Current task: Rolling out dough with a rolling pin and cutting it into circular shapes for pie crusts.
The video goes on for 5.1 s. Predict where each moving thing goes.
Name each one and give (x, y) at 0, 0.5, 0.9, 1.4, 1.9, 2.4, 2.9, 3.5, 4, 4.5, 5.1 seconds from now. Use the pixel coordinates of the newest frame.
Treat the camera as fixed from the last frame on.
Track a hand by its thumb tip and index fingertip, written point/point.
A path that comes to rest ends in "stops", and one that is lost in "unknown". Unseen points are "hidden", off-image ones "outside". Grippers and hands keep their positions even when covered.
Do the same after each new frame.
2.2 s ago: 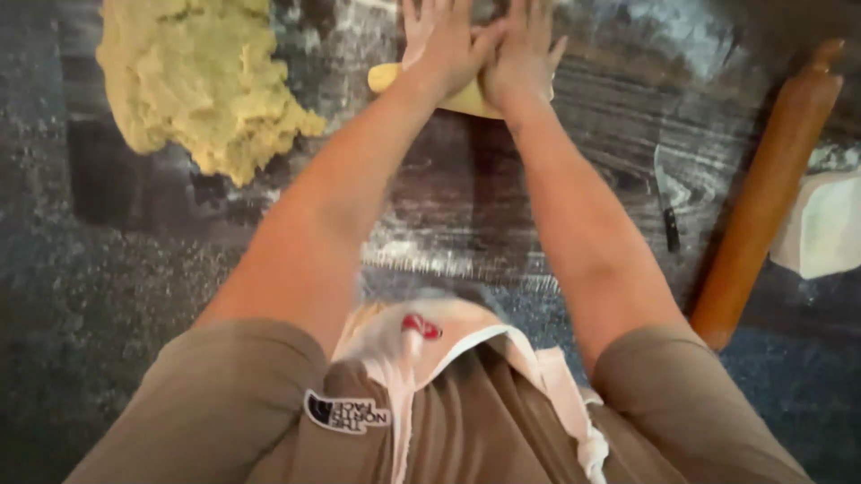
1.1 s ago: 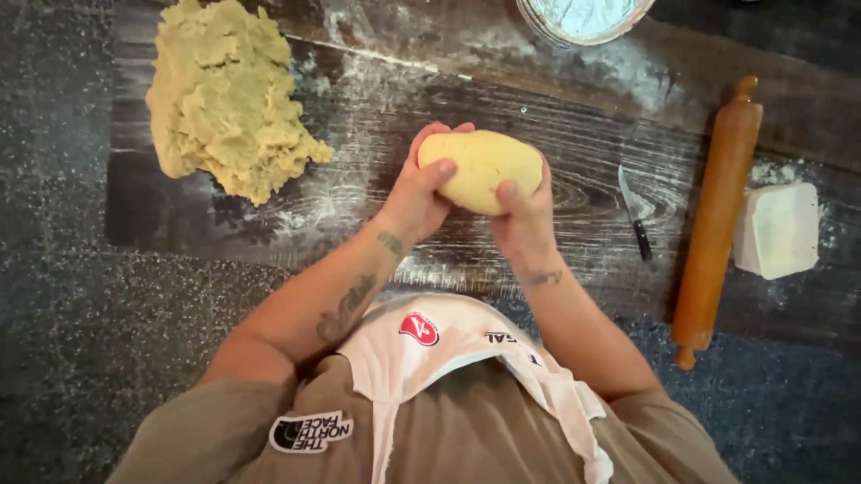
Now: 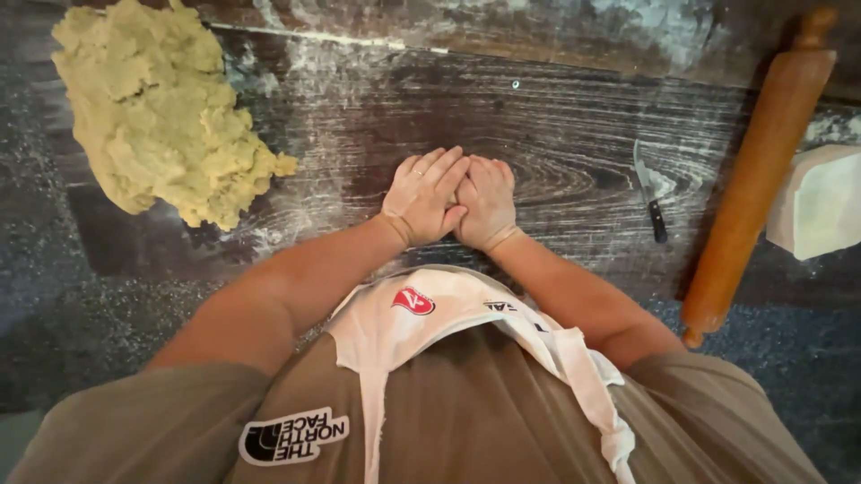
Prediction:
small piece of yellow dough: hidden (470, 190) (448, 183) (467, 186) (473, 208) (493, 158) (460, 184) (473, 177) (484, 195) (492, 195) (492, 195)
left hand: (467, 212)/(468, 160) (475, 225)/(498, 175) (469, 231)/(501, 200) (510, 198)/(488, 156) (465, 230)/(462, 182) (480, 185)/(477, 127) (529, 240)/(536, 176) (549, 219)/(555, 154) (540, 206)/(554, 165) (405, 229)/(401, 204) (334, 307)/(332, 294)
right hand: (445, 197)/(453, 172) (529, 204)/(539, 179) (827, 220)/(827, 207) outside (530, 202)/(532, 164) (498, 190)/(516, 140) (491, 210)/(495, 167) (517, 205)/(515, 174) (798, 183)/(796, 174) outside (482, 156)/(472, 170)

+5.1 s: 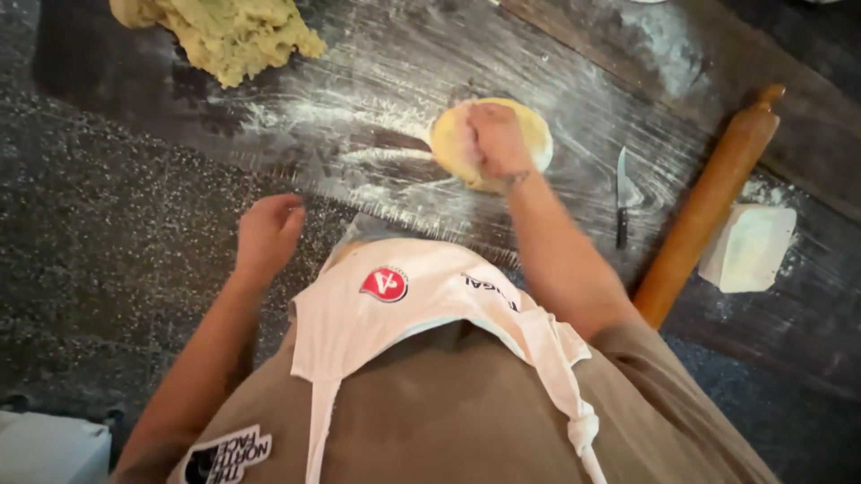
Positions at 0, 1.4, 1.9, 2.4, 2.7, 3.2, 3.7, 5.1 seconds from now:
small piece of yellow dough: (491, 144) (491, 144) (483, 135) (505, 117) stops
wooden rolling pin: (701, 222) (701, 222) (694, 215) (478, 133) (488, 153) (494, 128) (505, 90) (475, 144)
small black-handled knife: (622, 199) (768, 298) (708, 294) stops
left hand: (298, 216)/(298, 206) (474, 198)/(462, 208) (444, 124)/(418, 112) (336, 59)/(341, 55) (345, 73)/(347, 87) (350, 16)/(340, 44) outside/(350, 10) (343, 47)/(332, 71)
right hand: (498, 93)/(485, 106) (743, 307)/(746, 301) (651, 247)/(712, 233) (537, 194)/(557, 149) (628, 189)/(627, 191) (625, 183)/(633, 176) (656, 141)/(641, 148) (609, 211)/(603, 205)

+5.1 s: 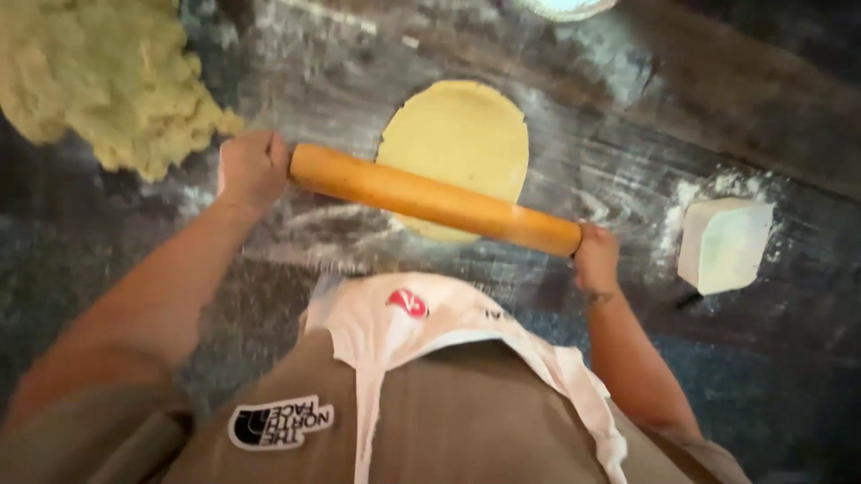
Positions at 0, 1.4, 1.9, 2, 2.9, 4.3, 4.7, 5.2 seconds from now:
small piece of yellow dough: (453, 157) (453, 157) (453, 157) (453, 157) (440, 175) (463, 170) stops
wooden rolling pin: (435, 199) (468, 145) (473, 107) (457, 166) (635, 226) (438, 185) (441, 169) (430, 215)
right hand: (586, 239)/(579, 232) (625, 166)/(615, 179) (629, 154)/(635, 147) (593, 221)/(606, 204) (605, 248)/(641, 243) (586, 229)/(588, 230) (602, 210)/(592, 218) (583, 237)/(577, 245)

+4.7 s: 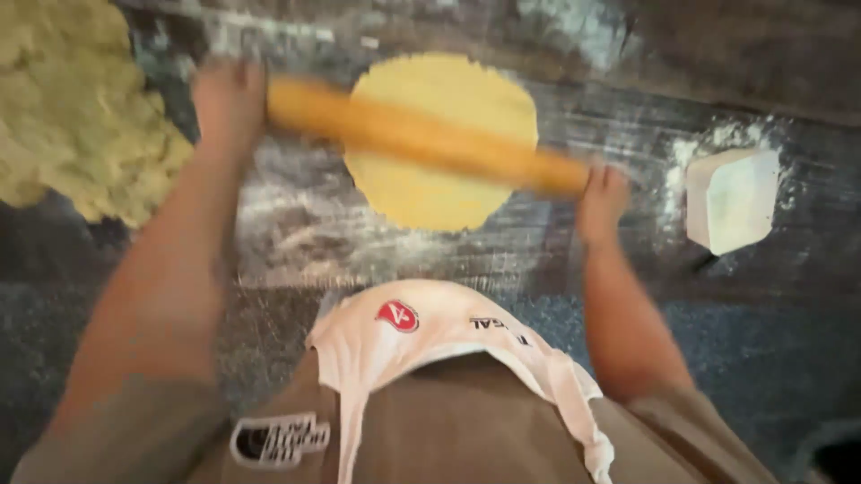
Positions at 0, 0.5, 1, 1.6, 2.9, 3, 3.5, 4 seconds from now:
small piece of yellow dough: (440, 141) (440, 141) (440, 141) (440, 141) (440, 141) (440, 141) (441, 144) (388, 176)
wooden rolling pin: (426, 137) (422, 187) (421, 200) (419, 214) (467, 191) (523, 185) (635, 182) (574, 178)
left hand: (253, 54)/(254, 74) (255, 111)/(249, 126) (254, 134)/(255, 155) (249, 157)/(249, 183) (332, 108)/(326, 112) (416, 59)/(409, 71) (421, 80)/(414, 55) (359, 209)/(348, 209)
right hand: (601, 156)/(591, 166) (583, 187)/(578, 197) (585, 196)/(578, 209) (581, 209)/(574, 218) (516, 226)/(532, 199) (520, 221)/(544, 185) (611, 208)/(646, 188) (556, 209)/(587, 176)

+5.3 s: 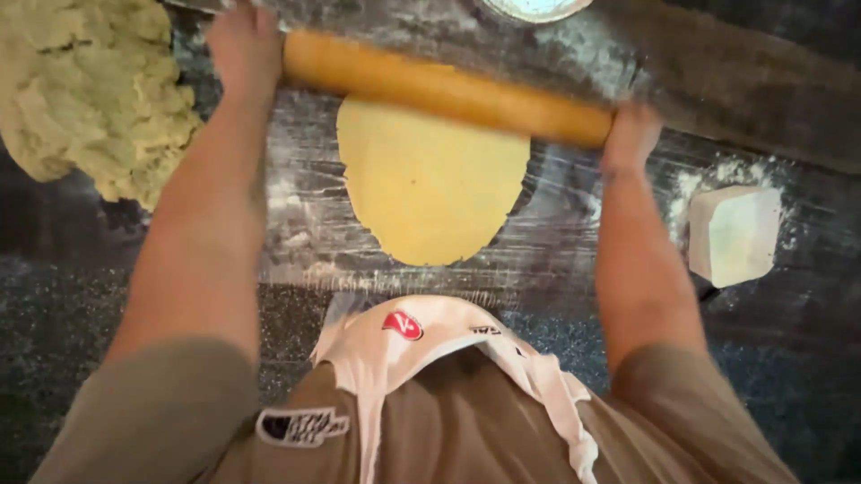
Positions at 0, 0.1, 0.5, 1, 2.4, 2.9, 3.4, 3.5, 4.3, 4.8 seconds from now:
small piece of yellow dough: (433, 164) (433, 164) (433, 164) (433, 164) (432, 164) (381, 178) (452, 156) (457, 149) stops
wooden rolling pin: (448, 90) (447, 82) (446, 90) (452, 65) (589, 224) (628, 226) (498, 188) (451, 185) (498, 39) (478, 90)
right hand: (621, 106)/(611, 132) (624, 104)/(613, 120) (613, 114)/(612, 136) (628, 93)/(622, 109) (564, 245)/(598, 219) (600, 239)/(641, 226) (502, 222)/(527, 174) (466, 210)/(473, 161) (688, 68)/(669, 91) (653, 109)/(630, 128)

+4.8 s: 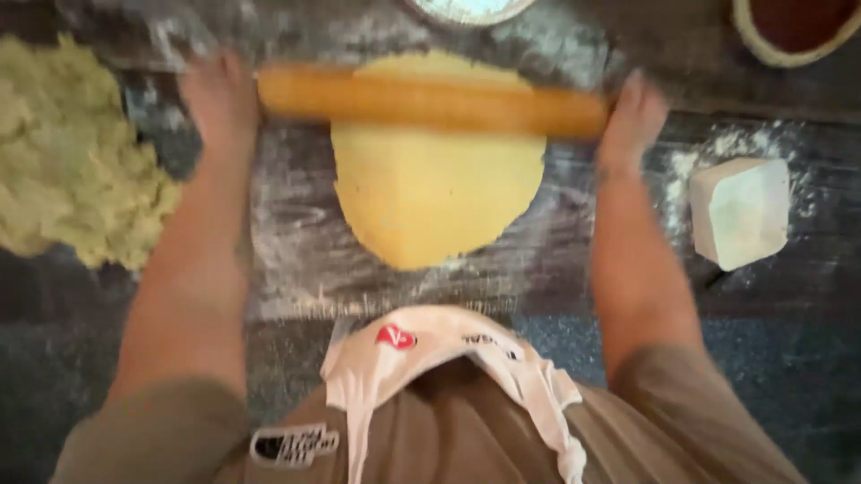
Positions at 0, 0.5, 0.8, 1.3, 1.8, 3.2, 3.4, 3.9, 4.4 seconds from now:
small piece of yellow dough: (437, 157) (437, 157) (437, 157) (437, 157) (437, 157) (430, 177) (399, 178) stops
wooden rolling pin: (433, 102) (439, 73) (436, 164) (433, 237) (457, 286) (610, 235) (610, 235) (615, 231) (411, 236)
left hand: (230, 63)/(233, 86) (229, 28)/(231, 50) (247, 154)/(249, 177) (261, 211)/(262, 229) (307, 237)/(308, 242) (337, 152)/(341, 151) (328, 236)/(324, 235) (339, 242)/(337, 235) (228, 183)/(241, 178)
right hand: (633, 87)/(612, 110) (642, 41)/(631, 68) (610, 132)/(604, 152) (603, 197)/(600, 214) (470, 304)/(474, 243) (488, 229)/(504, 223) (492, 195)/(489, 189) (569, 215)/(608, 187) (446, 252)/(455, 199)

